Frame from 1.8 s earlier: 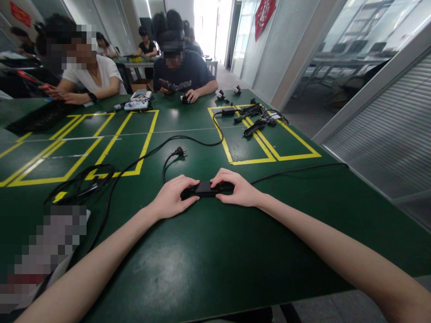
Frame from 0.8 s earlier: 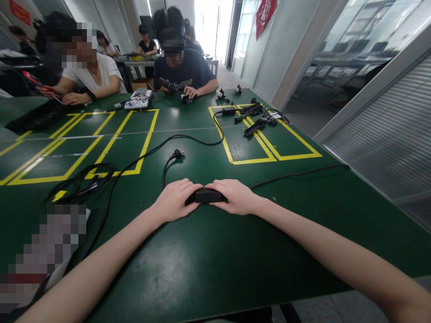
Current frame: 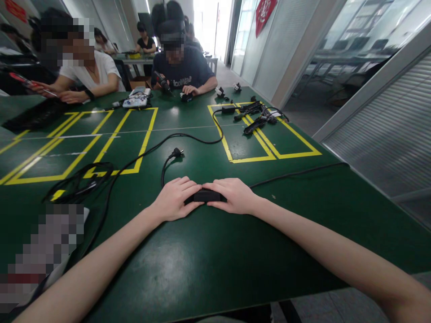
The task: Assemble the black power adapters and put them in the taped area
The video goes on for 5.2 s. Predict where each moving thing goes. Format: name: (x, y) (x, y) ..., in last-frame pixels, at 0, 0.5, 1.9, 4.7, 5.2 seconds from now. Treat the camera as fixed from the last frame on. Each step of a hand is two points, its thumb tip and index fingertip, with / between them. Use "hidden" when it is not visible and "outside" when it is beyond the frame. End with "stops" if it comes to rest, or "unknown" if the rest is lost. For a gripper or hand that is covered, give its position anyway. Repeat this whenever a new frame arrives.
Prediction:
black power adapter with cords: (205, 196) (205, 195) (201, 191) (298, 143) (298, 146)
right hand: (205, 206)/(200, 190) (204, 205)/(202, 191) (208, 196)/(202, 189) (289, 148)/(293, 142) (288, 150)/(291, 147)

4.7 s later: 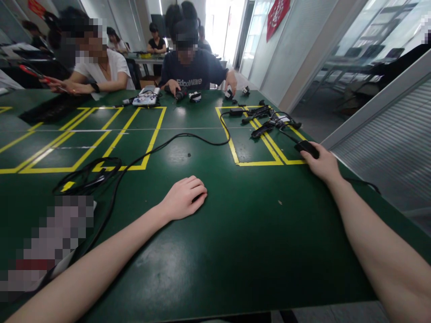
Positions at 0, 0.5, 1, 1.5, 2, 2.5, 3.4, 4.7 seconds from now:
black power adapter with cords: (308, 149) (307, 152) (309, 152) (307, 155) (310, 153) (311, 152) hidden (217, 198)
left hand: (204, 196)/(204, 199) (204, 196)/(204, 199) (204, 196)/(203, 199) (204, 196)/(203, 199) (204, 196)/(203, 199) (204, 196)/(203, 199) (204, 196)/(203, 199) (212, 211)/(209, 187)
right hand: (298, 154)/(302, 148) (296, 155)/(300, 153) (305, 150)/(303, 148) (311, 154)/(311, 153) (298, 158)/(306, 151) (303, 154)/(304, 153) unknown

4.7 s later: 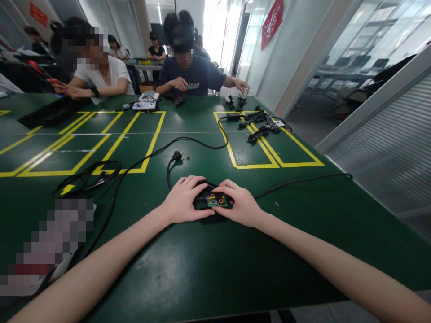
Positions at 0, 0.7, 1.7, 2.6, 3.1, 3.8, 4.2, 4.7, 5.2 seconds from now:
black power adapter with cords: (215, 200) (215, 198) (211, 193) (212, 191) (212, 189) (210, 189) (212, 188) (215, 197) (211, 196)
black plastic adapter cover: (210, 188) (209, 184) (210, 178) stops
left hand: (211, 214)/(207, 190) (203, 197)/(204, 192) (200, 192)/(201, 188) (200, 189)/(202, 187) (200, 189)/(201, 186) (200, 188)/(201, 187) (200, 187)/(200, 186) (207, 214)/(202, 198) (204, 206)/(197, 196)
right hand: (213, 209)/(209, 198) (210, 207)/(209, 190) (210, 202)/(209, 187) (226, 194)/(223, 190) (226, 190)/(222, 189) (221, 200)/(218, 186) (224, 190)/(221, 187) (229, 193)/(226, 195) (226, 195)/(222, 196)

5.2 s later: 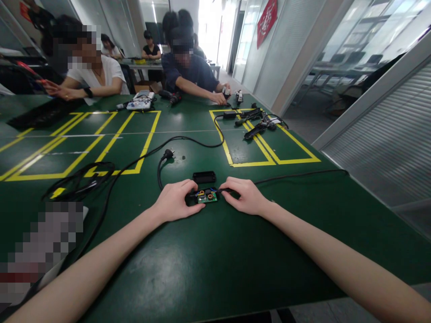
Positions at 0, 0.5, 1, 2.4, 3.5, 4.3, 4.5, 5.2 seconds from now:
left hand: (199, 206)/(193, 196) (198, 203)/(195, 194) (198, 203)/(196, 194) (191, 196)/(190, 201) (199, 200)/(196, 186) (198, 199)/(196, 186) (198, 199)/(195, 187) (197, 199)/(190, 186)
right hand: (221, 194)/(218, 195) (220, 192)/(217, 193) (220, 192)/(215, 192) (215, 201)/(217, 197) (218, 186)/(209, 184) (213, 184)/(207, 173) (213, 184)/(207, 174) (215, 176)/(209, 176)

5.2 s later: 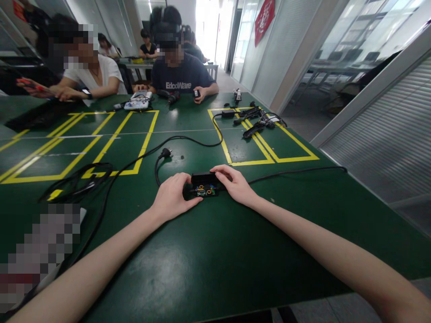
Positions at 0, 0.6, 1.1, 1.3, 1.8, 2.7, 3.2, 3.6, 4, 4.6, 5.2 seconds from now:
left hand: (197, 199)/(190, 186) (197, 201)/(194, 174) (198, 198)/(195, 186) (198, 198)/(195, 187) (199, 198)/(195, 189) (197, 199)/(196, 192) (203, 203)/(197, 197) (202, 203)/(203, 192) (202, 203)/(203, 191) (199, 193)/(198, 196) (202, 198)/(200, 193)
right hand: (214, 175)/(208, 176) (214, 180)/(210, 180) (213, 192)/(209, 190) (213, 193)/(208, 190) (213, 197)/(202, 188) (208, 198)/(202, 192) (206, 203)/(204, 195) (204, 204)/(204, 194) (205, 205)/(206, 196) (211, 201)/(201, 192) (209, 195)/(202, 188)

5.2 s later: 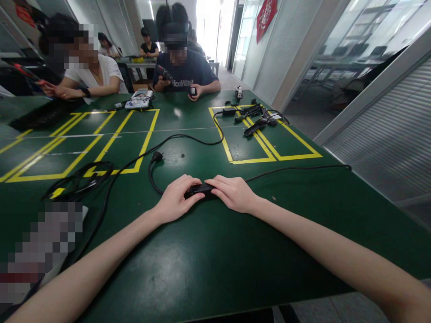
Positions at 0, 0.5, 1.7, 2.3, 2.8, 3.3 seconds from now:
black power adapter with cords: (201, 189) (202, 191) (213, 187) (314, 107) (312, 125) (295, 144)
left hand: (202, 196)/(200, 191) (205, 199)/(200, 194) (204, 199)/(207, 180) (203, 200)/(209, 187) stops
right hand: (210, 194)/(202, 186) (213, 191)/(205, 187) (214, 193)/(215, 186) (305, 112)/(314, 115) (302, 131)/(311, 129) (286, 151)/(296, 149)

